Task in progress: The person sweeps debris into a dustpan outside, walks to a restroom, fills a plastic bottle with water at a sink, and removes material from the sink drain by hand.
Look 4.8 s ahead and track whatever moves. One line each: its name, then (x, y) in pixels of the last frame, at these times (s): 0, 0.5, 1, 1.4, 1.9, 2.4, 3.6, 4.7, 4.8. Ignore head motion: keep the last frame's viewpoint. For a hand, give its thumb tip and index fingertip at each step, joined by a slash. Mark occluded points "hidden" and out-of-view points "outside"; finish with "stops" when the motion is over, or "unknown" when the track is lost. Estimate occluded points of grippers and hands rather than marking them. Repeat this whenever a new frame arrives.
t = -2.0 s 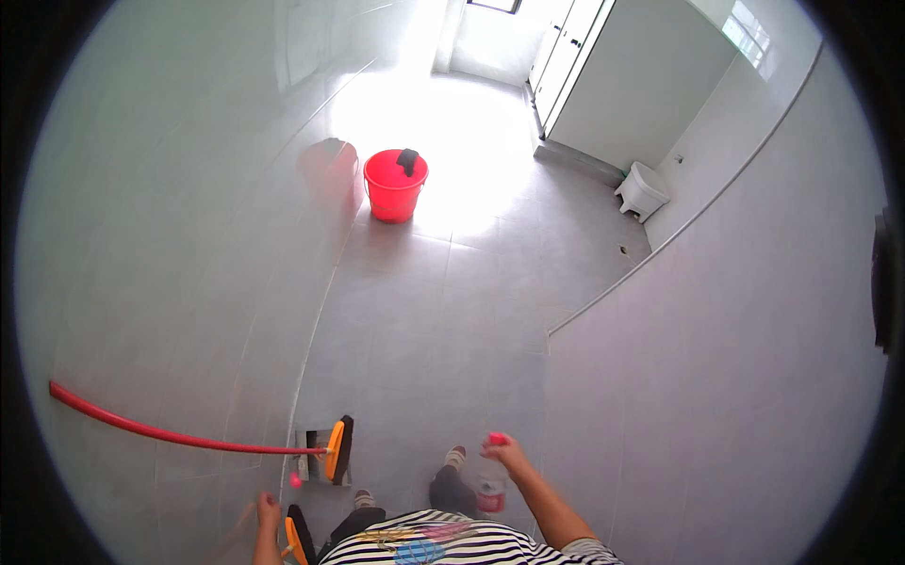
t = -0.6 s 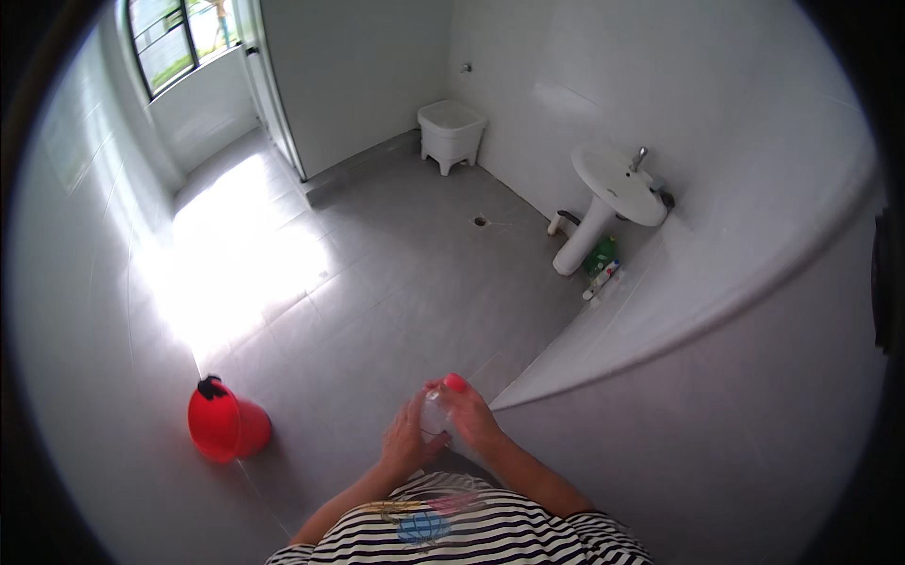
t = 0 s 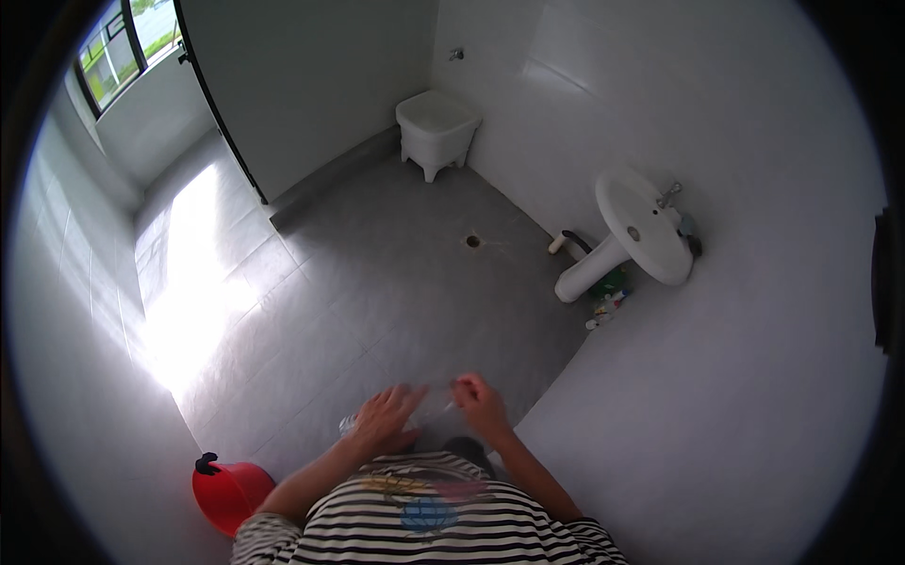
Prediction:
clear plastic bottle with red label: (403, 418) (455, 249) (407, 127) (419, 87) (434, 98) (440, 106) (440, 94) stops
red bottle cap: (461, 390) (509, 254) (460, 96) (478, 94) (460, 74) (464, 80) (462, 75) (458, 76) (462, 82)
left hand: (418, 425)/(420, 382) (459, 258)/(476, 222) (405, 113)/(424, 121) (425, 86)/(427, 74) (445, 94)/(437, 88) (450, 104)/(445, 103) (450, 95)/(448, 88) (446, 91)/(445, 87) (441, 87)/(442, 86)
right hand: (449, 386)/(454, 384) (506, 244)/(504, 246) (467, 94)/(462, 91) (487, 88)/(478, 87) (454, 65)/(460, 72) (457, 80)/(460, 77) (456, 75)/(459, 72) (455, 73)/(453, 76) (459, 79)/(455, 82)

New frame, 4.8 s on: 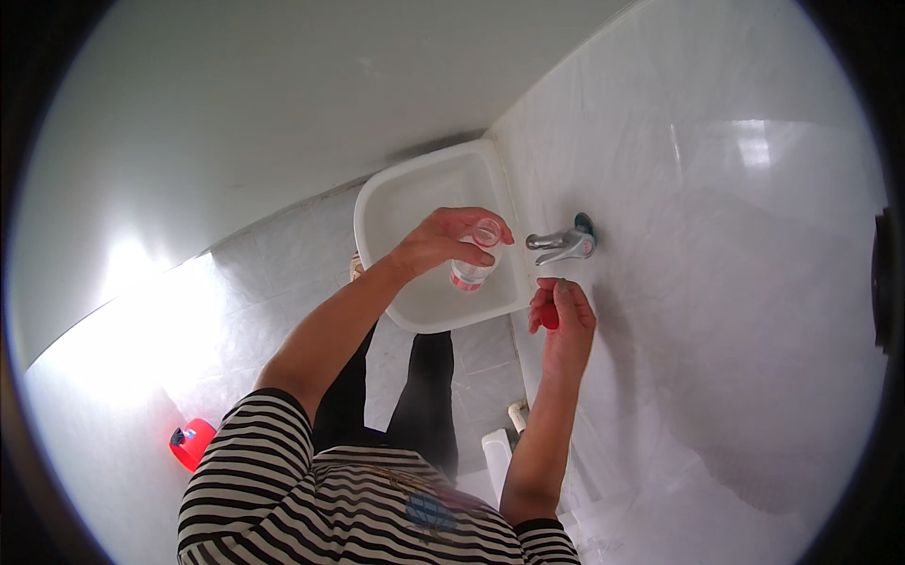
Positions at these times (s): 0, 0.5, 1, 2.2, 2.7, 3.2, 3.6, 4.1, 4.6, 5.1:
clear plastic bottle with red label: (474, 260) (464, 309) (448, 337) (457, 347) (449, 343) (439, 345) (427, 346) (416, 357) (398, 340) (421, 378)
red bottle cap: (549, 316) hidden hidden (447, 268) (466, 272) (485, 275) (469, 285) (469, 309) (456, 318) (455, 369)
left hand: (492, 265)/(505, 239) (478, 261)/(496, 246) (466, 240)/(472, 243) (471, 307)/(478, 304) (462, 281)/(472, 288) (457, 280)/(464, 286) (459, 288)/(467, 300) (462, 318)/(466, 329) (448, 330)/(440, 310) (451, 382)/(450, 366)
right hand: (556, 281)/(540, 281) (450, 339)/(467, 302) (455, 345)/(438, 340) (452, 268)/(445, 256) (461, 278)/(460, 275) (474, 268)/(474, 267) (471, 283)/(463, 274) (470, 312)/(466, 303) (449, 300)/(456, 313) (452, 245)/(453, 224)

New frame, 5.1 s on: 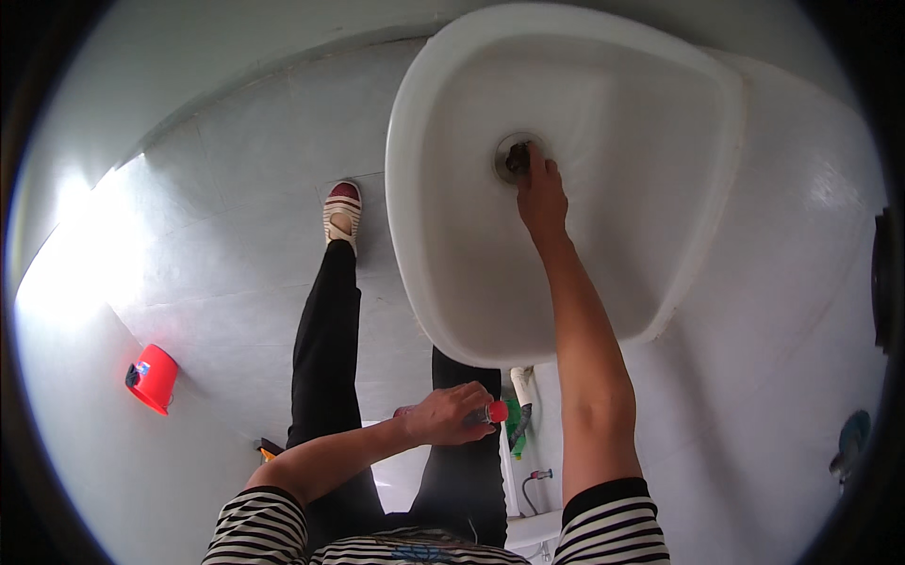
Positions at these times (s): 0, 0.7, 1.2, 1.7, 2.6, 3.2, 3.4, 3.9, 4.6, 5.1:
clear plastic bottle with red label: (441, 417) (447, 402) (445, 400) (446, 399) (445, 400) (446, 400) (444, 399) (415, 392) (368, 399) (339, 405)
red bottle cap: (498, 411) (503, 401) (502, 399) (503, 399) (504, 399) (505, 398) (502, 396) (454, 391) (394, 393) (366, 398)
large dark clump of debris: (519, 158) (529, 164) (527, 161) (529, 162) (532, 162) (533, 162) (536, 168) (565, 230) (457, 387) (430, 320)
left hand: (488, 429)/(491, 406) (491, 416)/(498, 390) (490, 413)/(502, 385) (491, 413)/(503, 387) (492, 415)/(501, 392) (493, 416)/(500, 392) (488, 415)/(495, 391) (443, 408)/(445, 387) (389, 408)/(391, 392) (359, 411)/(364, 393)
right hand: (525, 183)/(535, 148) (538, 191)/(537, 161) (527, 168)/(530, 149) (529, 169)/(530, 159) (535, 164)/(537, 155) (532, 163)/(536, 157) (541, 173)/(542, 172) (573, 234)/(574, 225) (455, 385)/(459, 382) (429, 318)/(431, 315)

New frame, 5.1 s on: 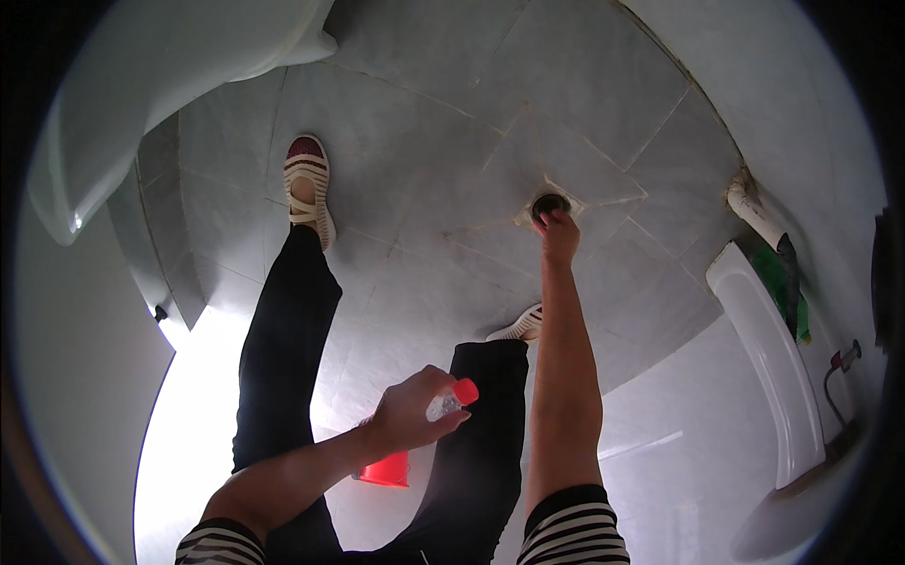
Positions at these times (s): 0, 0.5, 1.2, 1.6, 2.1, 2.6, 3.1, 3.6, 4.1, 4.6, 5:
clear plastic bottle with red label: (413, 421) (414, 420) (398, 395) (373, 407) (376, 403) (372, 408) (371, 404) (378, 405) (379, 407) (375, 408) (386, 407)
red bottle cap: (464, 391) (476, 390) (463, 367) (426, 374) (431, 368) (427, 378) (423, 372) (431, 369) (431, 366) (426, 365) (442, 370)
left hand: (463, 417)/(454, 385) (471, 413)/(462, 386) (456, 407)/(450, 363) (419, 425)/(417, 370) (423, 421)/(421, 364) (423, 423)/(412, 368) (415, 427)/(419, 369) (421, 420)/(423, 363) (424, 417)/(423, 361) (421, 416)/(417, 360) (436, 416)/(432, 364)
right hand: (548, 212)/(549, 207) (568, 218)/(573, 209) unknown

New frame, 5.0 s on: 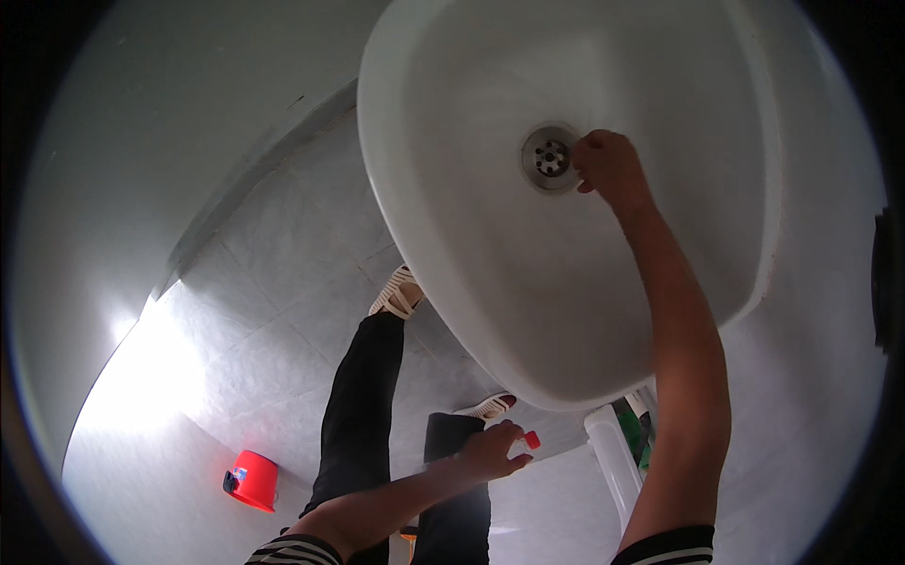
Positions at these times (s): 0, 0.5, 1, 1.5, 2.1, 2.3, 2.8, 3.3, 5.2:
clear plastic bottle with red label: (485, 456) (483, 451) (447, 463) (442, 465) (442, 465) (451, 461) (497, 484) (474, 561) (520, 490)
red bottle cap: (532, 441) (513, 438) (484, 455) (477, 456) (478, 455) (491, 452) (546, 469) (563, 524) (544, 449)
small dark clump of debris: (574, 153) (639, 396) (516, 365) (510, 355) hidden hidden hidden hidden hidden
left hand: (528, 458)/(521, 438) (508, 454)/(502, 438) (480, 467)/(476, 452) (473, 470)/(471, 451) (476, 470)/(472, 454) (486, 466)/(483, 450) (541, 486)/(536, 461) (556, 550)/(550, 524) (571, 477)/(538, 443)
right hand: (577, 157)/(579, 163) (639, 395)/(637, 389) (517, 362)/(514, 362) (507, 353)/(506, 357) (508, 358)/(510, 358) (525, 366)/(521, 367) (725, 475)/(709, 450) unknown

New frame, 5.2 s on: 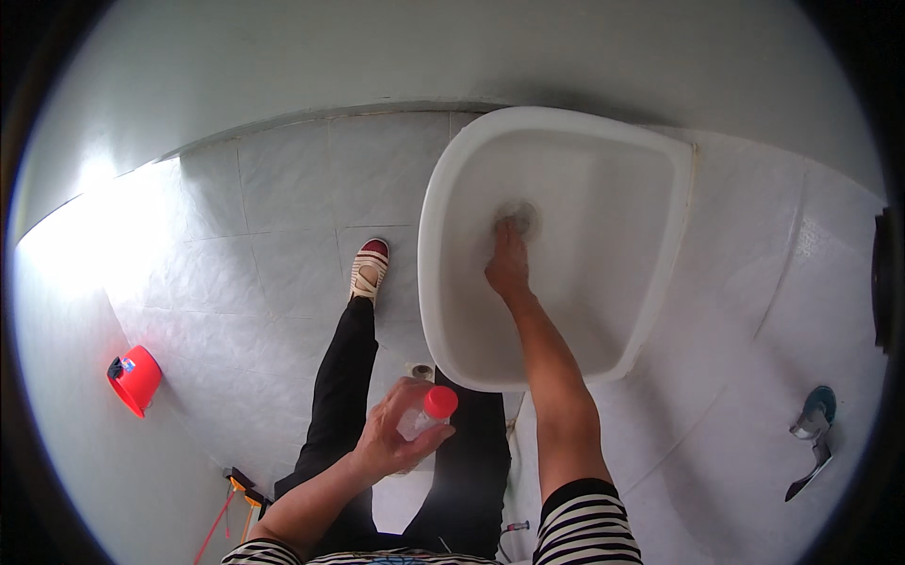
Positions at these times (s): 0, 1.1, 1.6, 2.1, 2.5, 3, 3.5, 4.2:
clear plastic bottle with red label: (413, 428) (408, 498) (464, 511) (523, 247) (504, 223) (486, 278) (546, 360) (550, 368)
red bottle cap: (440, 403) (456, 471) (520, 431) (546, 371) (555, 346) (562, 327) (595, 410) (616, 427)
chrome faucet lever: (810, 473) (810, 473) (810, 473) (810, 473) (810, 473) (810, 473) (801, 462) (810, 427)
left hand: (451, 433)/(438, 395) (459, 505)/(446, 461) (535, 478)/(521, 422) (575, 268)/(576, 251) (553, 252)/(550, 237) (543, 330)/(553, 312) (574, 416)/(606, 399) (588, 423)/(613, 397)
right hand: (499, 255)/(506, 225) (579, 251)/(552, 234) (648, 327)/(624, 304) (631, 337)/(622, 311) (560, 259)/(548, 239) (611, 331)/(613, 305) (750, 485)/(770, 448) (599, 441)/(622, 408)

